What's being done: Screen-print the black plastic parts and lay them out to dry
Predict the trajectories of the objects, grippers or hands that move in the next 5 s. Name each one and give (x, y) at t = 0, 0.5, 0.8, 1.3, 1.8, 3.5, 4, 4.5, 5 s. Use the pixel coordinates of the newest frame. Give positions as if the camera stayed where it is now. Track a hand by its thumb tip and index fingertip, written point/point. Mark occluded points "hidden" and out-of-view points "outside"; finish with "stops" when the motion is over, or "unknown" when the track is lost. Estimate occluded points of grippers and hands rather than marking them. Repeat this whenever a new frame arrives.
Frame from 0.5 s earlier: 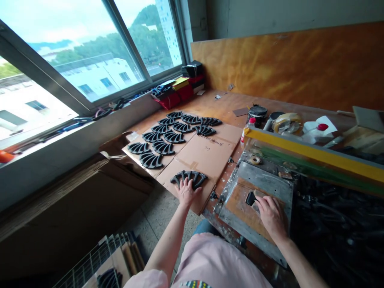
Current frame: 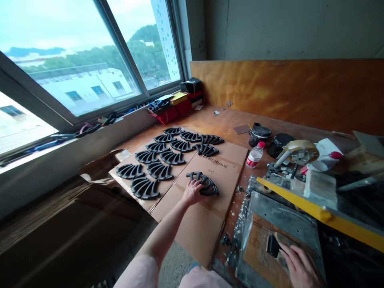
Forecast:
yellow-edged screen printing frame: (321, 210) (321, 210) (321, 210) (319, 273) (287, 259) outside outside outside (314, 283)
small ink squeegee: hidden hidden hidden (320, 216) (296, 246) hidden hidden (308, 221) (296, 268)
fan-shaped bunch of black plastic parts: (203, 183) (198, 160) stops
curved black plastic part: (275, 246) (275, 246) (275, 247) hidden hidden hidden (231, 246) stops
left hand: (205, 199)/(204, 188) (202, 169)/(199, 162) (224, 171)/(222, 165) (260, 221)/(260, 221) (246, 238)/(237, 219) unknown
right hand: (285, 259)/(278, 246) (286, 256)/(277, 244) (271, 253)/(268, 234) (367, 279)/(350, 263) (288, 245)/(284, 243) (322, 273)/(324, 271) (303, 269)/(293, 250) (348, 266)/(333, 256) (297, 267)/(284, 260)

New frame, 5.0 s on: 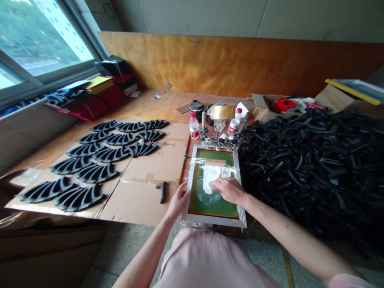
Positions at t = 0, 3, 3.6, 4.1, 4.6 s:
yellow-edged screen printing frame: (214, 184) (218, 191) (214, 186) (215, 187) (234, 158)
small ink squeegee: (215, 186) (216, 160) (214, 186) (216, 194) (220, 137)
left hand: (190, 190)/(188, 183) (185, 192)/(186, 184) (190, 197)/(188, 189) (189, 196)/(187, 188) (175, 150)/(185, 148)

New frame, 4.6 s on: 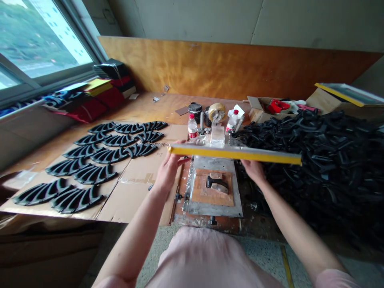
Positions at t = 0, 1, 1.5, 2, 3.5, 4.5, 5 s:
yellow-edged screen printing frame: (231, 153) (229, 134) (229, 134) (219, 180) (232, 144) (230, 134) (230, 134)
curved black plastic part: (217, 182) (148, 195) (150, 194) (153, 193) stops
curved black plastic part: hidden hidden (216, 182) hidden (216, 182) (142, 198) (144, 198)
left hand: (175, 147)/(184, 145) (157, 200)/(156, 203) unknown
right hand: (239, 160)/(240, 162) (276, 160)/(269, 155) (224, 182)/(217, 178) unknown

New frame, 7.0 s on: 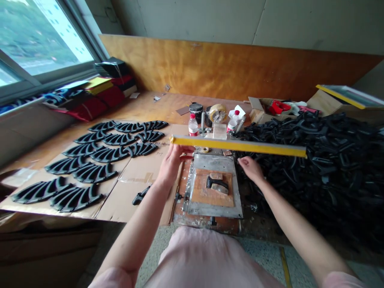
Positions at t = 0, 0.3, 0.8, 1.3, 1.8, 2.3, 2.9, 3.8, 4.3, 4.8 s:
yellow-edged screen printing frame: (234, 146) (241, 139) (241, 139) (241, 139) (241, 139) (241, 139) (241, 139) (214, 185) (213, 184) (223, 170)
small ink squeegee: (220, 132) hidden hidden hidden hidden hidden hidden (214, 170) (215, 188) (219, 142)
curved black plastic part: (217, 182) (213, 181) (133, 207) hidden hidden hidden hidden hidden hidden hidden
fan-shaped bunch of black plastic parts: hidden hidden hidden (151, 195) (151, 193) (141, 168) (133, 166) stops
curved black plastic part: hidden hidden hidden hidden (207, 180) (192, 172) hidden hidden hidden hidden
left hand: (176, 140)/(186, 139) (200, 168)/(203, 170) (147, 199)/(151, 205) (144, 199)/(143, 210) (167, 195)/(158, 193) (146, 180)/(144, 172) (159, 152)/(158, 148) (190, 188)/(188, 182) (189, 188)/(188, 183) (177, 156)/(186, 159)
right hand: (238, 159)/(239, 163) (218, 183)/(221, 184) (246, 164)/(245, 165) (256, 161)/(253, 161) (221, 185)/(212, 181) (221, 184)/(213, 181) (204, 193)/(202, 177) (216, 177)/(215, 178) (216, 189)/(213, 189) (243, 149)/(243, 149)

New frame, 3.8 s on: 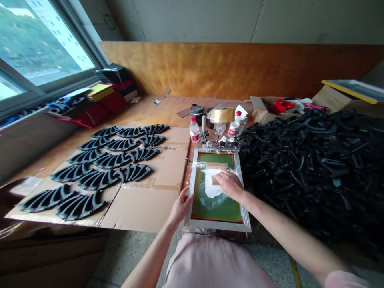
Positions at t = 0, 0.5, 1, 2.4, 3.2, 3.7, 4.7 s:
yellow-edged screen printing frame: (217, 189) (217, 189) (226, 175) (226, 140) (225, 175) (223, 186) (217, 188)
small ink squeegee: (217, 178) (218, 198) (221, 150) (221, 150) (221, 150) (221, 150) (218, 200)
left hand: (193, 195)/(190, 188) (192, 195)/(191, 189) (177, 164)/(187, 166) (176, 169)/(176, 172) (176, 168)/(188, 167) (183, 184)/(188, 183) (193, 195)/(191, 189)
right hand: (219, 182)/(218, 183) (220, 195)/(216, 195) (247, 152)/(246, 152) (235, 184)/(233, 183) unknown

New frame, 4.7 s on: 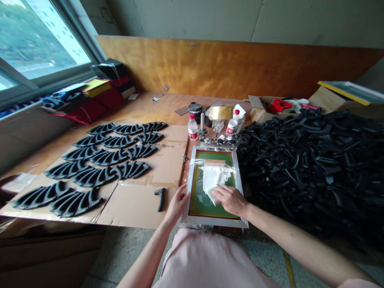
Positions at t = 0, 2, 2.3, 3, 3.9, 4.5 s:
yellow-edged screen printing frame: (215, 185) (230, 136) (218, 185) (214, 184) (235, 136) (222, 138)
small ink squeegee: (215, 195) hidden (218, 154) (218, 185) hidden hidden
curved black plastic part: hidden (212, 184) hidden hidden (218, 184) (149, 200)
left hand: (191, 192)/(188, 186) (169, 134)/(186, 144) (179, 179)/(187, 180) (189, 192)/(187, 187) (176, 139)/(187, 138) (160, 198)/(162, 204)
right hand: (217, 194)/(213, 195) (219, 188)/(211, 183) (243, 171)/(238, 168) (219, 191)/(218, 191) (228, 176)/(232, 176) (238, 181)/(237, 179)

